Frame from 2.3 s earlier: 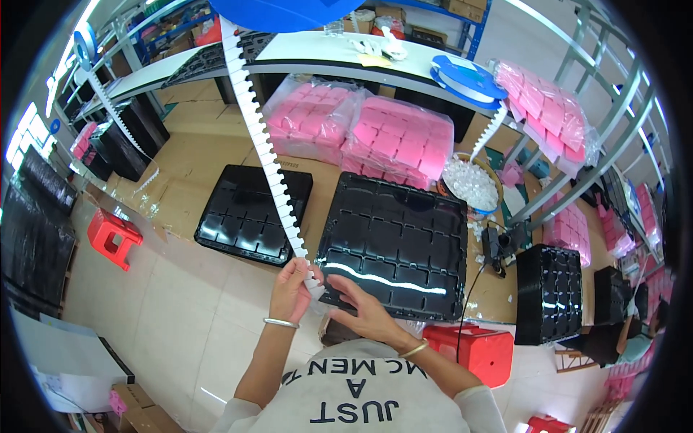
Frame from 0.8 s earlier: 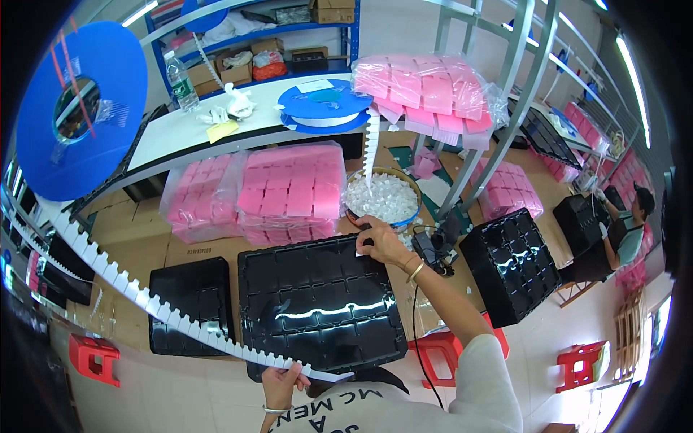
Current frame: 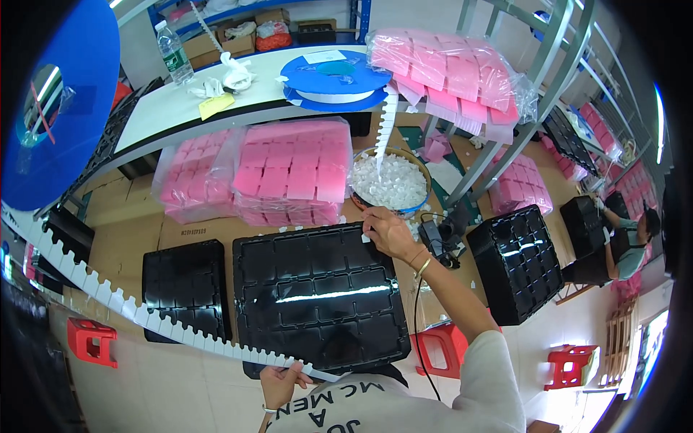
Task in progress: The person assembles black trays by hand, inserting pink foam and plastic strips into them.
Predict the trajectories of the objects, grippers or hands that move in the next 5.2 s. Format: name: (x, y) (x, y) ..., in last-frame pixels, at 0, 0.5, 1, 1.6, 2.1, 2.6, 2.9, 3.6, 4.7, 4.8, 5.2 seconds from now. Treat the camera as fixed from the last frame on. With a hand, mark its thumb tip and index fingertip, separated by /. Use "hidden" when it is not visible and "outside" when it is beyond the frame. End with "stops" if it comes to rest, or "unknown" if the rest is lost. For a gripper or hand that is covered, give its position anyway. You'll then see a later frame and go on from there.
white notched plastic strip: (146, 317) (140, 314) (154, 309) (168, 292) (167, 309) (155, 317) (160, 311) (157, 314) (162, 300) (194, 289) (165, 333)
small white plastic tab: (366, 238) (364, 237) (366, 237) (372, 258) (365, 234) (364, 239) (363, 237) (352, 278) (387, 353) (391, 350) (387, 344)
left hand: (299, 363)/(301, 364) (299, 361)/(302, 362) (300, 360)/(302, 361) (303, 355)/(304, 357) (306, 358)/(308, 359) (306, 360)/(309, 361) (306, 359)/(308, 361) (304, 361)/(306, 362) (309, 385)/(306, 382) stops
right hand: (370, 232)/(369, 228) (364, 227)/(362, 220) (366, 229)/(363, 224) (378, 253)/(379, 250) (368, 232)/(368, 228) (368, 233)/(370, 225) (364, 229)/(362, 225) (359, 275)/(364, 273) (392, 348)/(394, 344) (395, 344)/(396, 340) (390, 337)/(391, 334)

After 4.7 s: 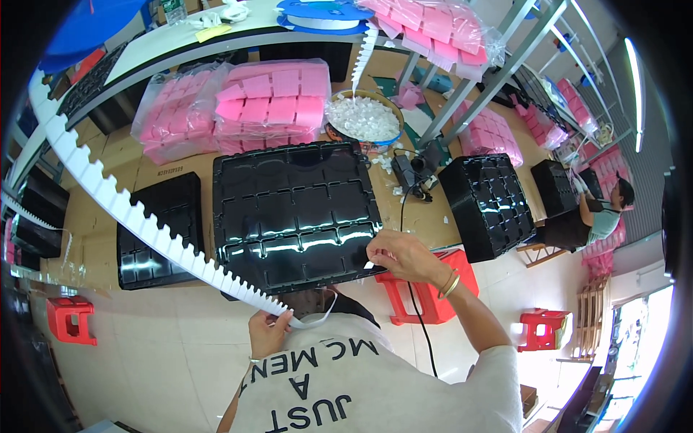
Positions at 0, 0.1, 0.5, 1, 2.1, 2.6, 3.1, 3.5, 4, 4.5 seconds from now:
white notched plastic strip: (139, 224) (172, 213) (142, 260) (166, 231) (132, 222) (131, 210) (162, 182) (113, 214) (162, 181) (157, 182)
small white plastic tab: (369, 264) (372, 264) (368, 260) (366, 261) hidden (253, 284) (235, 175) stops
left hand: (289, 312)/(285, 311) (289, 315)/(285, 313) (290, 314)/(286, 313) (284, 293)/(282, 293) (280, 299)/(279, 301) (239, 288)/(244, 293) (246, 322)/(246, 327) (253, 313)/(248, 309) (248, 289)/(248, 299) (247, 286)/(247, 293)
right hand: (375, 258)/(376, 254) (377, 257)/(377, 253) (370, 252)/(371, 250) (369, 256)/(369, 253) (291, 297)/(290, 288) (259, 278)/(259, 273) (236, 167)/(238, 168) stops

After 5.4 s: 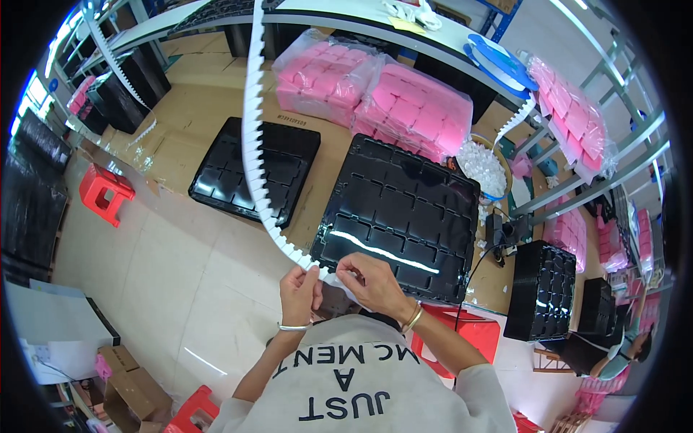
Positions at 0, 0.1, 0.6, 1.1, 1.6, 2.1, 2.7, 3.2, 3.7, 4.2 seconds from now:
white notched plastic strip: (253, 157) (225, 164) (296, 151) (265, 150) (267, 143) (244, 121) (313, 62) stops
small white plastic tab: (342, 244) (337, 261) (336, 251) (334, 251) (335, 250) (365, 238) hidden hidden hidden hidden
left hand: (318, 267)/(321, 276) (311, 272)/(312, 283) (310, 283)/(311, 291) (313, 275)/(314, 286) (295, 261)/(298, 267) (290, 250)/(291, 254) (363, 171)/(366, 162) (363, 102)/(367, 94) (359, 115)/(362, 110) (370, 98)/(368, 97)
right hand: (343, 273)/(345, 269) (345, 257)/(348, 255) (341, 242)/(345, 241) (343, 247)/(344, 242) (339, 248)/(342, 242) (374, 234)/(375, 233) (503, 188)/(506, 186) (487, 174)/(488, 172) (448, 151)/(451, 139) (467, 133)/(468, 130)

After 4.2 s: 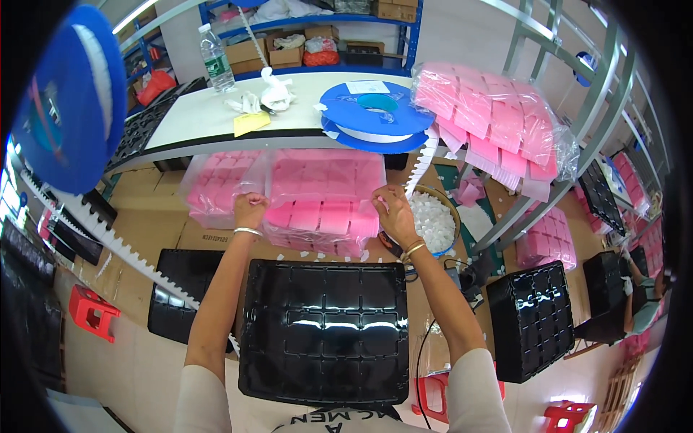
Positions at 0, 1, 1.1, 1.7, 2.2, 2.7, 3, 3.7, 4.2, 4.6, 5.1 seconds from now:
pink foam sheet: (323, 179) (320, 322) (320, 322) (320, 329) (322, 330) stops
left hand: (266, 201)/(263, 201) (256, 362)/(258, 361) (256, 364)/(257, 363) (260, 377)/(262, 375) (260, 376)/(261, 374) (278, 315)/(262, 291) (275, 270)/(245, 249) (268, 276)/(257, 255) (261, 357)/(231, 319) (268, 378)/(243, 330) (264, 373)/(239, 329)
right hand: (375, 203)/(375, 198) (385, 366)/(387, 360) (385, 369)/(387, 363) (390, 376)/(391, 371) (394, 378)/(394, 372) (400, 315)/(418, 292) (381, 272)/(407, 255) (389, 276)/(405, 258) (377, 369)/(422, 329) (380, 382)/(416, 341) (392, 379)/(419, 340)

